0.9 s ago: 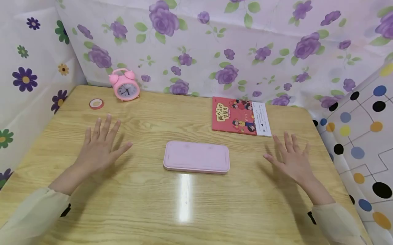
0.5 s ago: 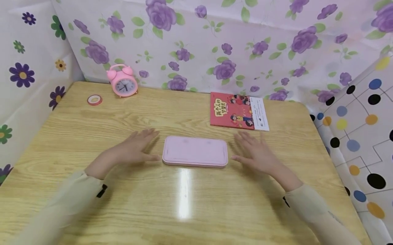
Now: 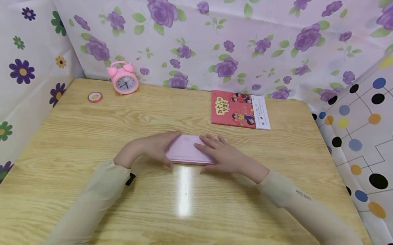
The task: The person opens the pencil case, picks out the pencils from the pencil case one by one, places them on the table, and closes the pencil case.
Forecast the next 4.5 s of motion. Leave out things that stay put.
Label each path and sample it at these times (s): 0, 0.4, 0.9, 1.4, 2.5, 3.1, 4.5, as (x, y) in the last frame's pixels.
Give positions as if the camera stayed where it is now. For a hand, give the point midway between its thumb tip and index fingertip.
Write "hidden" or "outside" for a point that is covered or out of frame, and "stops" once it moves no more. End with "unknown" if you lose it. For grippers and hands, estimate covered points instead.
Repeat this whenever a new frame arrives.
pink pencil case: (195, 150) (196, 150) (196, 151) (196, 151) (196, 150) (196, 150) (195, 141)
right hand: (196, 156) (195, 154) (189, 154) (189, 153) (210, 152) (212, 147) (222, 126)

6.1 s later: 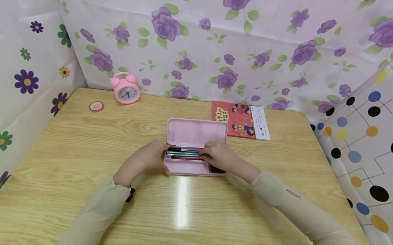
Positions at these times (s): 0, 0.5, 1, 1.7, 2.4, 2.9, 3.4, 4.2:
green pencil: (193, 154) (194, 155) (194, 154) (235, 156) (247, 164) (246, 171) stops
right hand: (198, 156) (198, 155) (202, 154) (239, 160) (249, 169) (244, 167) (230, 157) (203, 155)

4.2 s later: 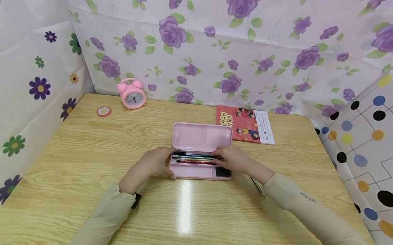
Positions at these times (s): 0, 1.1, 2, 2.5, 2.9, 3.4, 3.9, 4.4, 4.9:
green pencil: (200, 158) (234, 155) (258, 169) (257, 172) (259, 174) stops
tan wooden pencil: hidden (202, 160) (202, 160) (202, 160) (202, 160) (202, 160) (202, 160) (201, 160) (212, 154)
right hand: (208, 158) (241, 161) (264, 178) (259, 179) (253, 165) (226, 157) (213, 160) (213, 160) (218, 158)

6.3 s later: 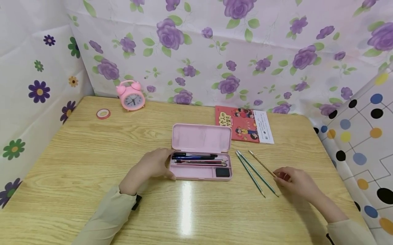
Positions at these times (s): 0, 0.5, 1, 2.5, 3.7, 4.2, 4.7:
red pencil with black end: (201, 163) (201, 163) (201, 163) (201, 161) (264, 160) (281, 170) (273, 170)
right hand: (269, 175) (265, 167) (238, 154) (209, 161) (269, 167) (285, 177) (276, 176)

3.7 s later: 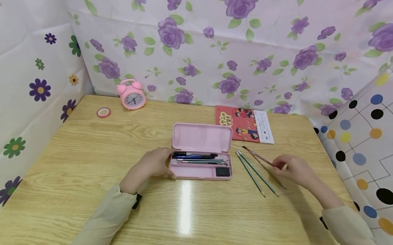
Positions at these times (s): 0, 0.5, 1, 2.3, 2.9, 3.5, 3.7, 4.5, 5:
red pencil with black end: (265, 160) (281, 170) (273, 169) hidden (272, 171) stops
red pencil with white eraser: hidden hidden hidden hidden hidden hidden hidden (223, 157) (271, 161)
right hand: (269, 167) (285, 177) (276, 175) (230, 160) (208, 165) (206, 165) (206, 165) (233, 160) (275, 169)

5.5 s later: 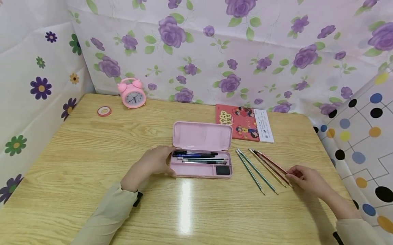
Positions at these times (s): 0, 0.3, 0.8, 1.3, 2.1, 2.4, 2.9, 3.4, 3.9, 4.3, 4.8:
dark blue pencil: (201, 159) (201, 159) (201, 159) (201, 159) (201, 159) (201, 159) (201, 158) (202, 158) (210, 152) (243, 153) (279, 162)
right hand: (282, 174) (280, 174) (277, 168) (249, 156) (213, 158) (211, 159) (211, 160) (211, 160) (219, 156) (250, 159) (283, 170)

